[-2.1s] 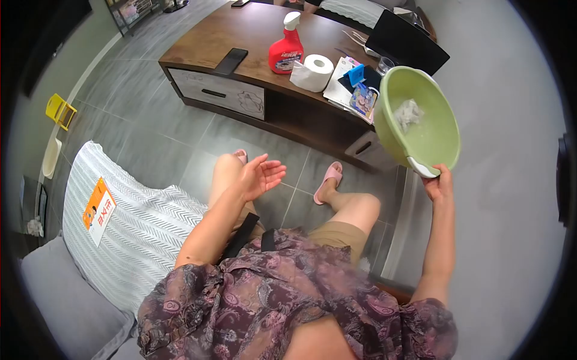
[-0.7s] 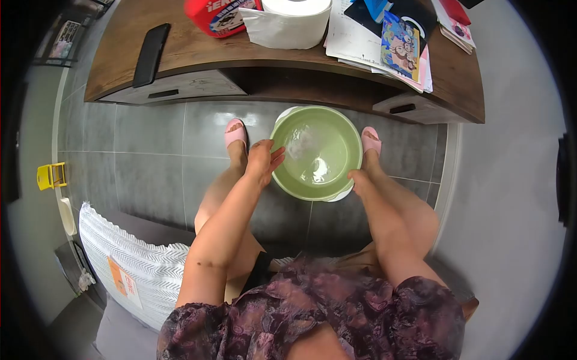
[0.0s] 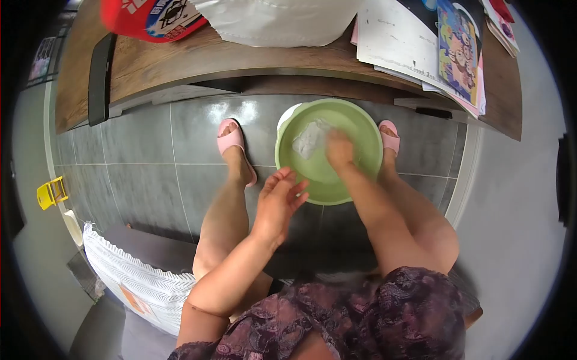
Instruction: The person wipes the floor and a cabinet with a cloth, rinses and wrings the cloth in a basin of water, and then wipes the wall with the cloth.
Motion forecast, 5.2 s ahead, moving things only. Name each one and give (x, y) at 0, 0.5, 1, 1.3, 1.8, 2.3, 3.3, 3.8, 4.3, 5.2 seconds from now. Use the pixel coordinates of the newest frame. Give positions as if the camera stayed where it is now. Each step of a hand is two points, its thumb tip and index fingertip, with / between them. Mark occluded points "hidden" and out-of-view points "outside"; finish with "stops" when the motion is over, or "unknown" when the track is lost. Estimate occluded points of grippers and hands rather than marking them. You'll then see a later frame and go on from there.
white cloth: (311, 138) (321, 163) (335, 187) (328, 171) (334, 188) (333, 191) (339, 161) (350, 162) (362, 174) (328, 144)
left hand: (290, 178)/(292, 170) (302, 175)/(299, 173) (332, 175)/(347, 174) (325, 160)/(340, 160) (333, 164)/(354, 171) (329, 168)/(346, 170) (304, 168)/(302, 162) (319, 173)/(317, 171) (332, 178)/(329, 172) (303, 185)/(297, 180)
right hand: (330, 141)/(328, 132) (329, 171)/(328, 166) (339, 204)/(341, 192) (336, 189)/(337, 165) (325, 214)/(338, 179) (335, 199)/(337, 186) (383, 156)/(379, 152) (380, 154)/(377, 149) (382, 155)/(381, 147) (350, 155)/(347, 149)

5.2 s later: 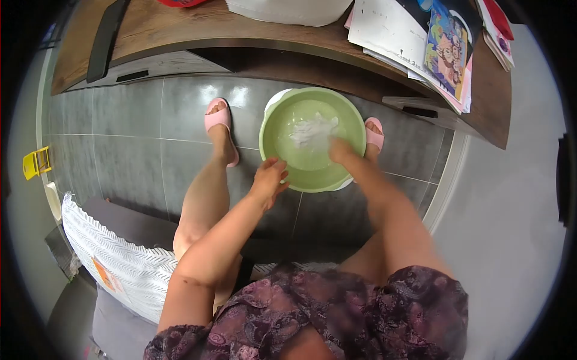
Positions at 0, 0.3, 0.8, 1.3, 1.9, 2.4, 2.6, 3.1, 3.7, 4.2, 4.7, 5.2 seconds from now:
white cloth: (313, 132) (310, 130) (312, 135) (309, 129) (317, 139) (310, 139) (313, 142) (303, 147) (308, 141) (308, 151) hidden hidden
left hand: (283, 164)/(278, 161) (293, 154)/(292, 155) (305, 135)/(316, 134) (292, 142)/(291, 145) (305, 126)/(316, 130) (301, 131)/(309, 134) (306, 127)/(314, 130) (297, 130)/(303, 137) (319, 136)/(318, 138) (318, 146)/(317, 149) (321, 150)/(317, 148) (322, 142)/(309, 127)
right hand: (333, 145)/(331, 140) (329, 126)/(327, 117) (310, 145)/(314, 147) (325, 125)/(328, 121) (325, 118)/(326, 120) (303, 151)/(301, 147) (318, 120)/(320, 123) (313, 148)/(304, 144) (318, 136)/(315, 126) (311, 157)/(306, 135) (319, 139)/(318, 135) (317, 128)/(315, 125)

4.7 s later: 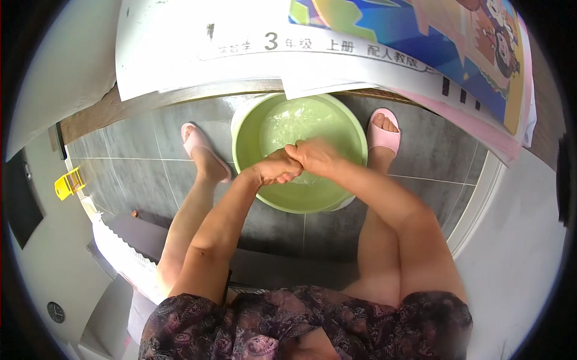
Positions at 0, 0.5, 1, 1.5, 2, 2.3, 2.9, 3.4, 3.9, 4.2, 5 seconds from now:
white cloth: hidden hidden hidden hidden hidden (296, 162) (254, 296) outside outside outside outside
left hand: (299, 172)/(295, 170) (307, 156)/(293, 136) (292, 177)/(289, 172) (303, 159)/(295, 140) (298, 160)/(294, 143) (300, 170)/(297, 148) (246, 303)/(241, 269) (223, 332)/(216, 312) outside outside unknown
right hand: (298, 156)/(298, 151) (300, 140)/(301, 133) (291, 163)/(293, 156) (298, 151)/(299, 147) (311, 164)/(309, 158) (302, 170)/(303, 145) (274, 311)/(282, 294) outside unknown

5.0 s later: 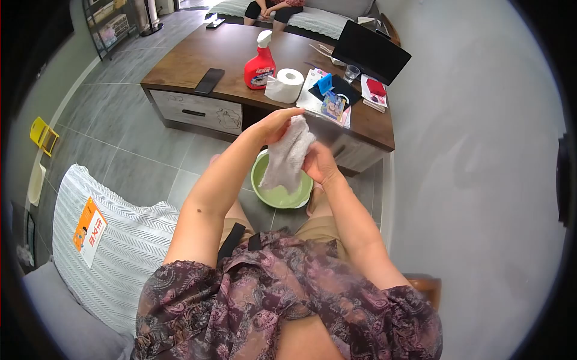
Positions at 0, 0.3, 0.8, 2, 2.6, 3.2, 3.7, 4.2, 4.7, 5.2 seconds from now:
white cloth: (288, 155) (305, 160) (307, 163) (302, 145) (329, 155) (306, 160) (328, 176) (324, 182) (305, 162) (279, 138)
left hand: (301, 110)/(305, 125) (276, 137)/(281, 153) (288, 153)/(282, 143) (296, 132)/(291, 132) (333, 161)/(336, 163) (322, 144)/(319, 154) (325, 164)/(332, 144) (332, 169)/(325, 179) (292, 164)/(304, 165) (271, 135)/(280, 139)
right hand: (308, 143)/(296, 137) (320, 137)/(309, 136) (325, 141)/(321, 141) (315, 145)/(306, 151) (336, 142)/(318, 139) (321, 147)/(320, 158) (328, 154)/(317, 147) (335, 172)/(325, 168) (290, 182)/(296, 168) (296, 136)/(296, 132)

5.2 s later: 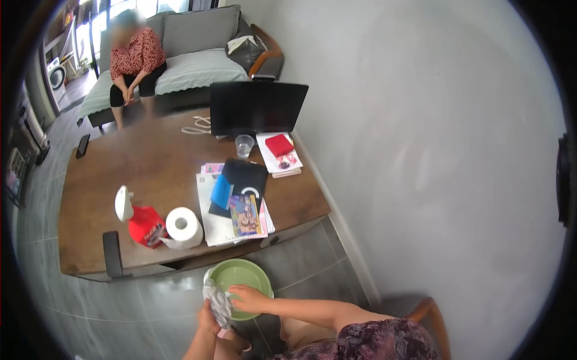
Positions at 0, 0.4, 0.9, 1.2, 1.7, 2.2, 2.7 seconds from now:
white cloth: (218, 303) (236, 310) (313, 232) (374, 208) (391, 197) (393, 169) (372, 128)
left hand: (208, 299)/(218, 294) (220, 298)/(235, 295) (301, 214)/(308, 213) (368, 186)/(369, 193) (386, 179)/(388, 184) (388, 155)/(390, 161) (369, 120)/(369, 128)
right hand: (233, 301)/(229, 290) (334, 312)/(334, 304) (422, 308)/(418, 303) (461, 249)/(458, 246) (498, 202)/(492, 200) (512, 113)/(505, 114) (479, 7)/(469, 6)

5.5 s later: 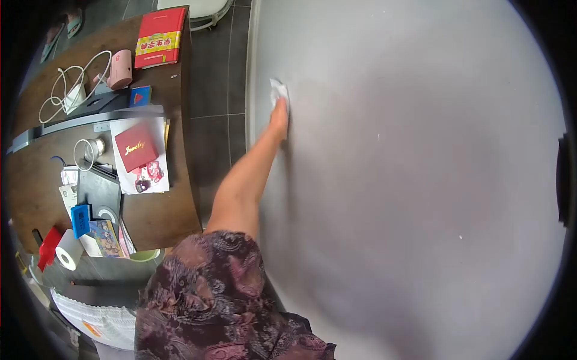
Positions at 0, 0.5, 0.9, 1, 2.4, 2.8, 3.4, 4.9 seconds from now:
white cloth: hidden hidden hidden hidden (347, 68) (355, 214) hidden hidden

